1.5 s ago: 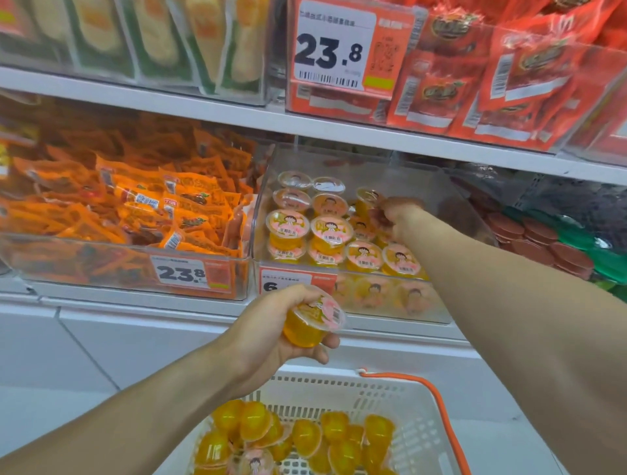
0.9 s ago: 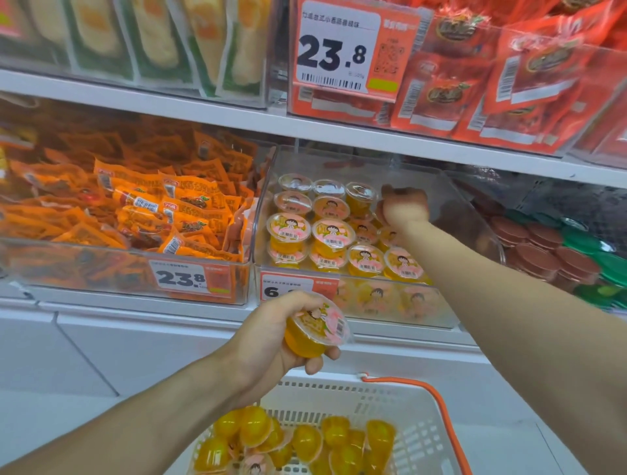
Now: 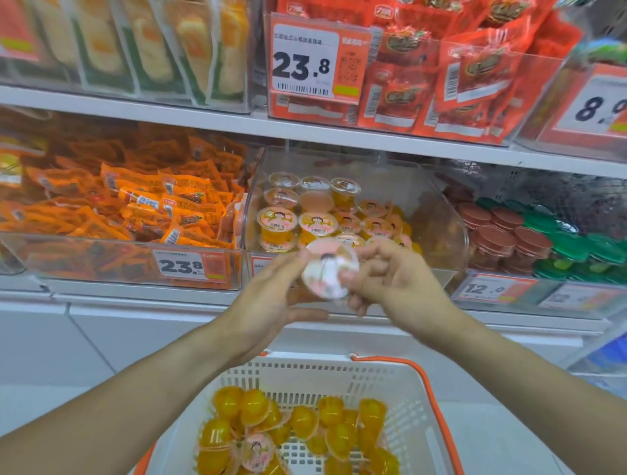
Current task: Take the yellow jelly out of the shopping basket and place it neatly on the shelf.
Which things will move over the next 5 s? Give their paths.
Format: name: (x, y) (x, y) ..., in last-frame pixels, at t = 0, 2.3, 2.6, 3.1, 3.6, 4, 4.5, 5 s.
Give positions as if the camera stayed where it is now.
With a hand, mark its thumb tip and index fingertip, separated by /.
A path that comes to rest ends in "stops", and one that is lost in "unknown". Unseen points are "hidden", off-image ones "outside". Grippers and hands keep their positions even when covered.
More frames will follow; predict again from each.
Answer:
yellow jelly cup with pink lid: (329, 269) hidden hidden (348, 207) stops
yellow jelly cup with pink lid: hidden outside (336, 449) (366, 289) (338, 256) (325, 281) (337, 285) (369, 211)
yellow jelly cup with pink lid: hidden hidden hidden (319, 370) (285, 306) (292, 333) (304, 337) (306, 316)
left hand: (308, 256)/(326, 261) outside outside (320, 365)/(303, 350) (301, 254)/(323, 298) (331, 286)/(333, 301) (340, 285)/(335, 296) (316, 267)/(331, 295)
right hand: (344, 278)/(350, 264) outside (342, 435)/(325, 438) (380, 268)/(352, 275) (345, 265)/(363, 258) (315, 313)/(331, 291) (344, 319)/(337, 283) (372, 232)/(365, 226)

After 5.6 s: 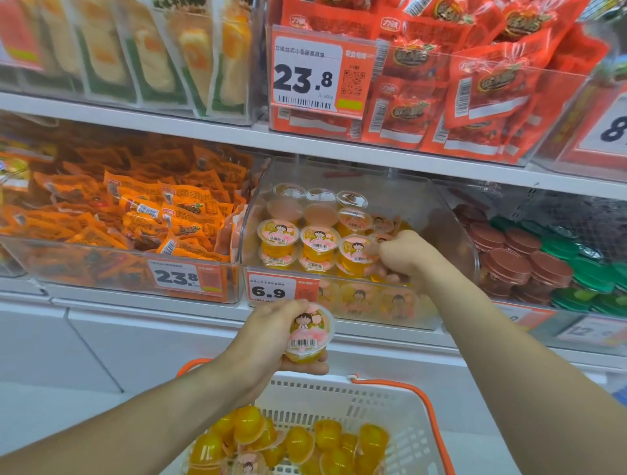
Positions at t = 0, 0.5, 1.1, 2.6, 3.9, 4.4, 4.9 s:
yellow jelly cup with pink lid: (307, 333) (308, 321) (315, 298) (384, 210) hidden hidden hidden
left hand: (309, 303)/(319, 321) (304, 308)/(315, 310) (301, 286)/(323, 278) (308, 320)/(313, 321) unknown
right hand: (368, 251)/(371, 262) (364, 255)/(366, 262) (320, 304)/(333, 294) (386, 215)/(388, 219) unknown

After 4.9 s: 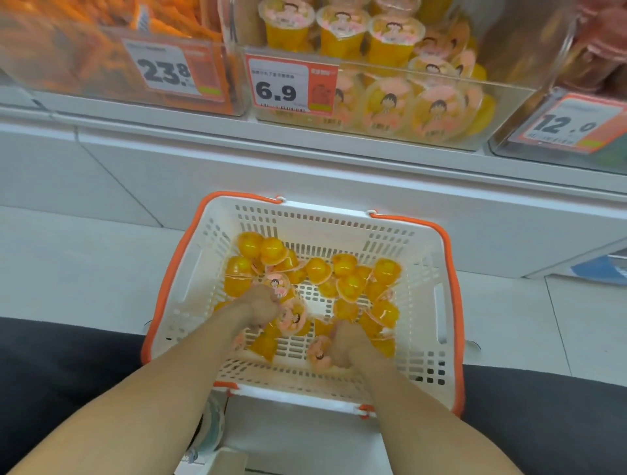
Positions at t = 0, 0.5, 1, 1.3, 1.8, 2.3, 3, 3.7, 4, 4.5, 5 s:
yellow jelly cup with pink lid: hidden hidden (311, 304) (318, 295) (357, 202) (387, 106) (385, 28) (444, 18) (445, 16) outside outside
yellow jelly cup with pink lid: (291, 316) (302, 250) (284, 289) (288, 278) (307, 233) (325, 169) (350, 129) (364, 155) (357, 140) (364, 122) (419, 69)
left hand: (278, 306)/(274, 310) (282, 255)/(282, 251) (268, 280)/(271, 279) (275, 272)/(280, 257) (324, 190)/(327, 224) (369, 98)/(363, 129) (368, 44)/(356, 68) (345, 96)/(355, 103) (329, 80)/(343, 90) (335, 60)/(344, 60) (360, 68)/(353, 67)
right hand: (332, 343)/(334, 344) (331, 295)/(332, 283) (296, 309)/(312, 289) (317, 282)/(327, 285) (358, 240)/(356, 188) (395, 149)/(385, 78) (394, 50)/(405, 35) (439, 25)/(445, 26) (436, 12)/(443, 41) (366, 57)/(371, 107) (441, 59)/(443, 40)

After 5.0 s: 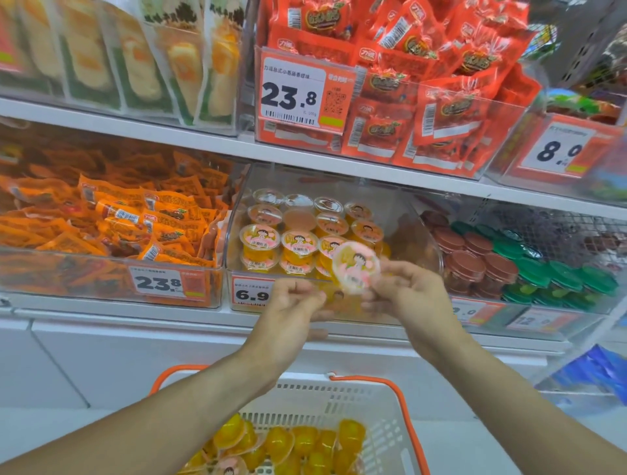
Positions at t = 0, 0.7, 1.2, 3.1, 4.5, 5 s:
yellow jelly cup with pink lid: (355, 267) (372, 261) stops
yellow jelly cup with pink lid: hidden hidden hidden hidden (332, 365) (305, 274)
yellow jelly cup with pink lid: hidden hidden hidden hidden (259, 396) (251, 314)
left hand: (320, 292)/(315, 289) (308, 300)/(301, 271) (308, 303)/(301, 272) outside (263, 360)/(273, 379) (297, 269)/(300, 277)
right hand: (371, 284)/(370, 272) (391, 258)/(408, 247) (360, 261)/(368, 242) outside (350, 355)/(357, 364) (315, 249)/(304, 245)

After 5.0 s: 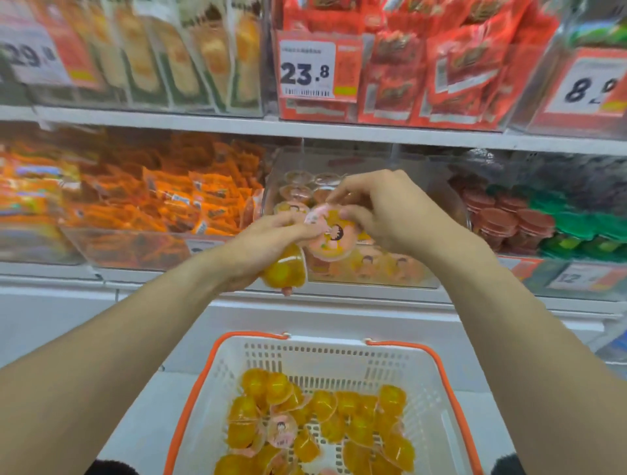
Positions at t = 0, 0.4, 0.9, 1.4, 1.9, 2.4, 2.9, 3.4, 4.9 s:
yellow jelly cup with pink lid: (330, 232) (296, 221) (296, 222) (287, 229) stops
yellow jelly cup with pink lid: (285, 268) (284, 272) (276, 279) (268, 297) (270, 293) (287, 265) (343, 213) (329, 230) (326, 230)
left hand: (322, 227)/(326, 236) (305, 235)/(312, 233) (293, 239)/(303, 256) (288, 261)/(295, 275) (288, 257)/(295, 274) (277, 244)/(285, 248) (300, 263)/(299, 222) (299, 276)/(296, 235) outside/(312, 468)
right hand: (337, 208)/(327, 206) (319, 230)/(321, 225) (312, 221)/(317, 218) (302, 224)/(305, 221) (296, 214)/(304, 220) (296, 234)/(302, 251) (355, 213)/(362, 208) (341, 225)/(346, 225) (361, 463)/outside

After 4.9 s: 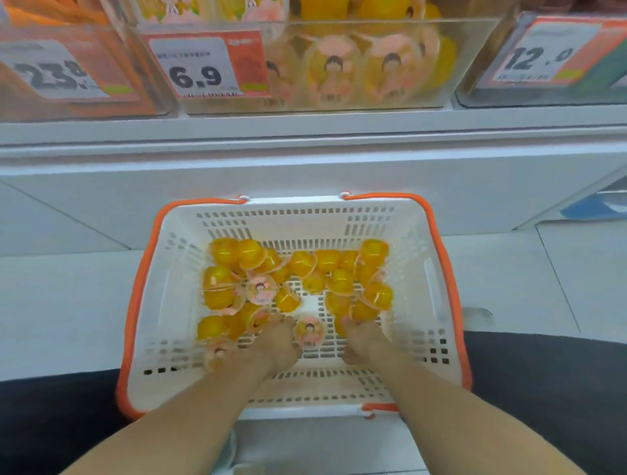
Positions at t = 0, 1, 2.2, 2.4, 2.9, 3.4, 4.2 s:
yellow jelly cup with pink lid: hidden (333, 282) outside outside outside outside outside
yellow jelly cup with pink lid: (309, 331) (291, 316) (274, 138) (271, 129) (270, 135) (263, 137) (272, 146)
left hand: (299, 343)/(294, 318) (286, 302)/(279, 301) (267, 59)/(274, 98) (261, 100)/(265, 104) (267, 109)/(274, 115) (261, 113)/(266, 118) (270, 122)/(273, 131)
right hand: (342, 309)/(343, 329) (347, 276)/(347, 275) outside outside outside outside outside

